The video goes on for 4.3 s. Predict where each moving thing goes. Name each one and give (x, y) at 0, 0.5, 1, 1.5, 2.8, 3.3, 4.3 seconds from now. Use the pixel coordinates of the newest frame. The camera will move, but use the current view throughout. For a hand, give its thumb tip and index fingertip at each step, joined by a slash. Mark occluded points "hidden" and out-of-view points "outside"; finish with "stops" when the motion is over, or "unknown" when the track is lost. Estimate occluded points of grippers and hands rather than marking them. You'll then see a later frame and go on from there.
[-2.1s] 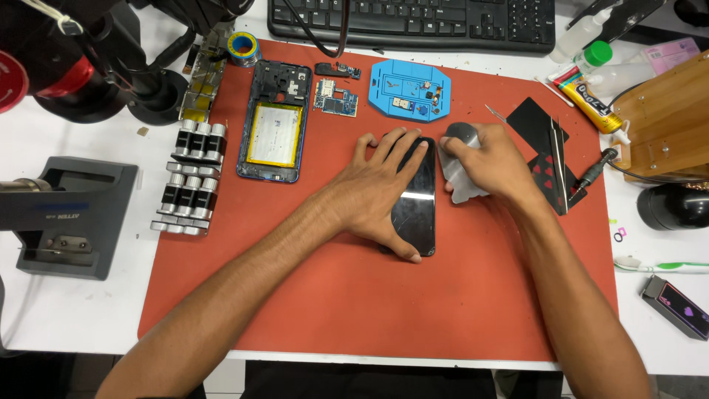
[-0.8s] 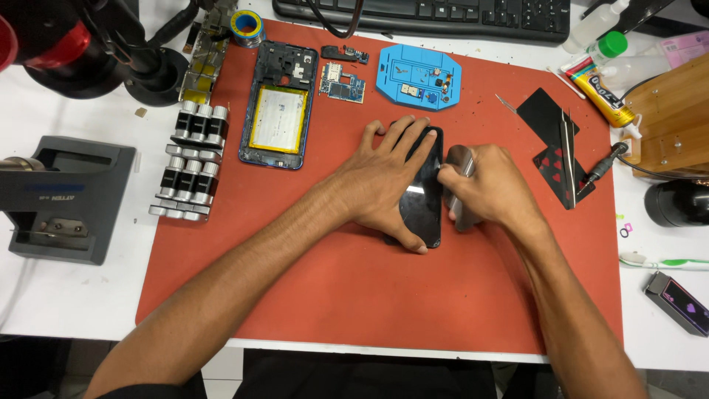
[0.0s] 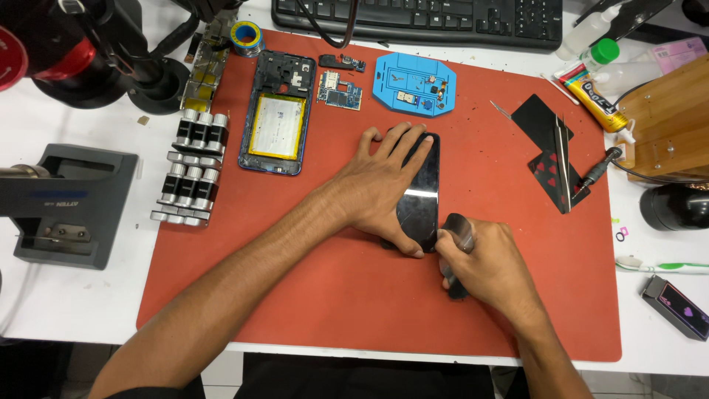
flat silver metal pry tool: (455, 254) (509, 216) (447, 172) (461, 182) (485, 156) (466, 165) (464, 145)
left hand: (419, 258)/(428, 140) (422, 262)/(430, 140) (432, 168)/(432, 159) (420, 147)/(404, 165) (411, 159)/(412, 145) (412, 160)/(416, 145) (433, 262)/(423, 141)
right hand: (442, 240)/(451, 263) (495, 191)/(494, 214) (421, 166)/(421, 172) (448, 162)/(448, 172) (483, 128)/(472, 130) (454, 146)/(446, 147) (443, 134)/(444, 139)

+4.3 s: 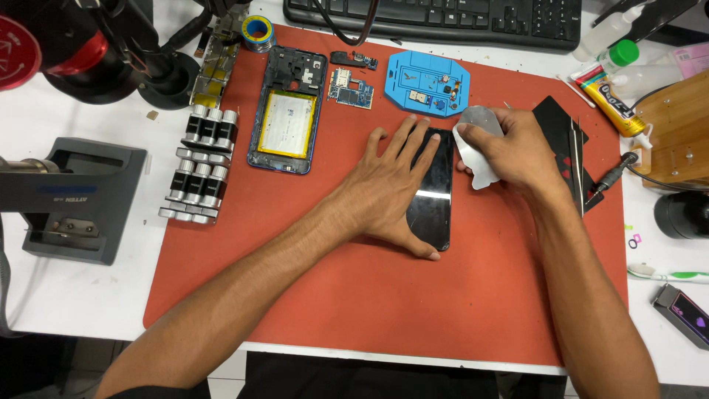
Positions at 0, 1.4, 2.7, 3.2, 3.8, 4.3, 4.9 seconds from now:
flat silver metal pry tool: (477, 146) (471, 164) (473, 157) (472, 178) (467, 232) (488, 238) (478, 140)
left hand: (444, 264)/(436, 141) (444, 259)/(440, 143) (439, 258)/(440, 138) (437, 257)/(439, 140) (438, 257)/(442, 139) (439, 257)/(441, 138) (435, 251)/(439, 133)
right hand: (457, 134)/(458, 139) (450, 151)/(463, 164) (462, 146)/(462, 161) (461, 166)/(477, 182) (459, 221)/(466, 255) (475, 238)/(475, 268) (462, 121)/(458, 135)

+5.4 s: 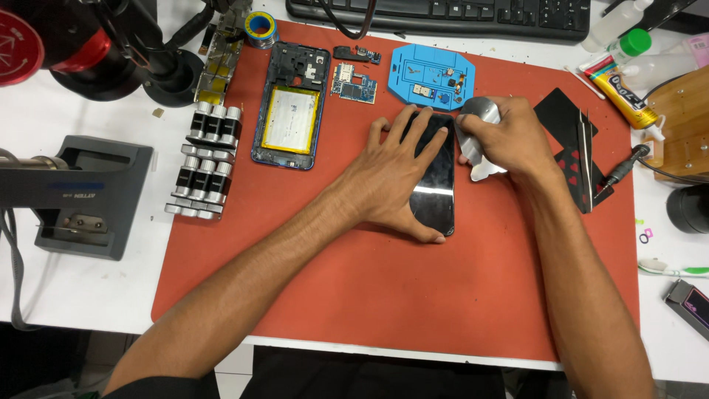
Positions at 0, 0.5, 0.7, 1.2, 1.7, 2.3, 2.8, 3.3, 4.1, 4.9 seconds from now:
flat silver metal pry tool: (477, 139) (473, 138) (475, 140) (473, 177) (469, 223) (476, 238) (509, 168) (482, 139) (475, 150) (473, 245)
right hand: (461, 120)/(463, 131) (460, 122)/(461, 137) (457, 124)/(466, 142) (456, 164)/(477, 177) (458, 209)/(469, 237) (458, 226)/(468, 249) (495, 148)/(497, 165) (470, 123)/(471, 142) (459, 136)/(475, 150) (462, 230)/(469, 260)

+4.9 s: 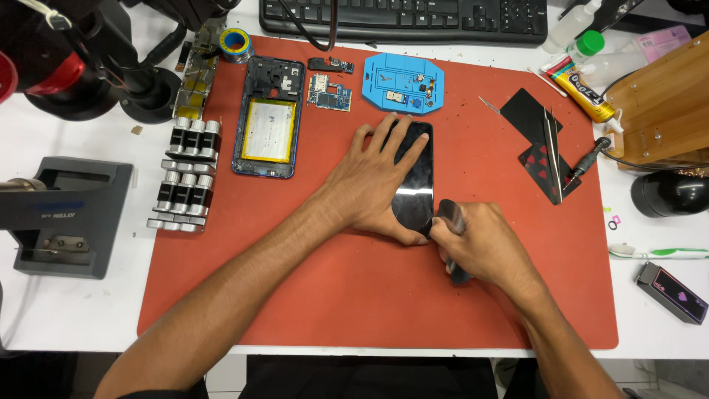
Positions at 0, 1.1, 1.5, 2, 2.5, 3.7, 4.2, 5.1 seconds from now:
flat silver metal pry tool: (452, 241) (453, 143) (454, 144) (457, 146) (453, 145) (453, 172) (462, 161) (452, 147)
right hand: (442, 227)/(449, 256) (439, 127)/(437, 139) (441, 129)/(439, 140) (442, 130)/(453, 147) (440, 130)/(443, 143) (440, 155)/(466, 162) (444, 136)/(454, 152) (436, 129)/(450, 144)

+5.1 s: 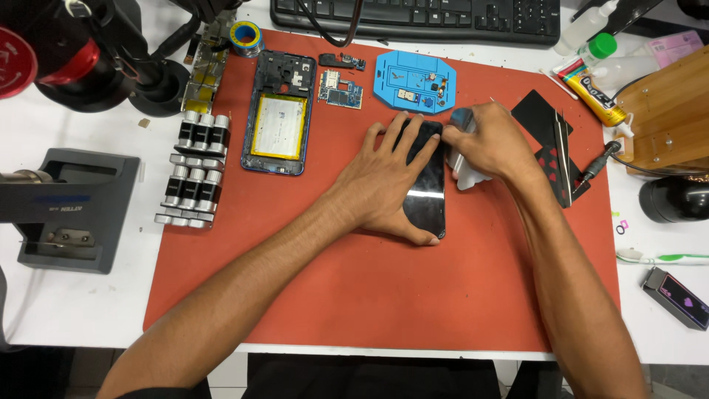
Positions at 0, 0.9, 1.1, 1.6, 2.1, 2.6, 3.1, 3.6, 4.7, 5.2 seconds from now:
flat silver metal pry tool: (463, 147) (466, 231) (465, 242) (495, 216) (466, 146) (464, 141) (463, 141) (459, 142) (457, 153) (463, 145)
right hand: (447, 129)/(462, 144) (450, 214)/(466, 232) (450, 224)/(461, 249) (471, 203)/(470, 209) (451, 122)/(456, 135) (448, 116)/(452, 126) (451, 118)/(456, 128) (447, 124)/(458, 135) (443, 129)/(454, 147) (449, 127)/(454, 143)

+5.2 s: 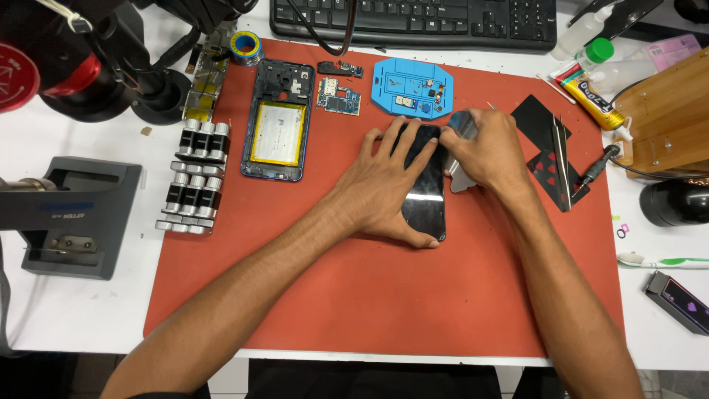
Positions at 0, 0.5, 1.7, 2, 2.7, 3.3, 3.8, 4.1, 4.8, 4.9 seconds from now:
flat silver metal pry tool: (462, 150) (461, 162) (462, 246) (466, 244) (465, 150) (460, 146) (464, 193) (463, 244) (465, 255) (483, 247)
right hand: (448, 132)/(452, 147) (446, 144)/(453, 157) (442, 226)/(456, 244) (445, 228)/(454, 244) (454, 124)/(457, 134) (443, 129)/(453, 140) (442, 180)/(453, 185) (442, 228)/(455, 246) (453, 234)/(464, 260) (470, 224)/(476, 248)

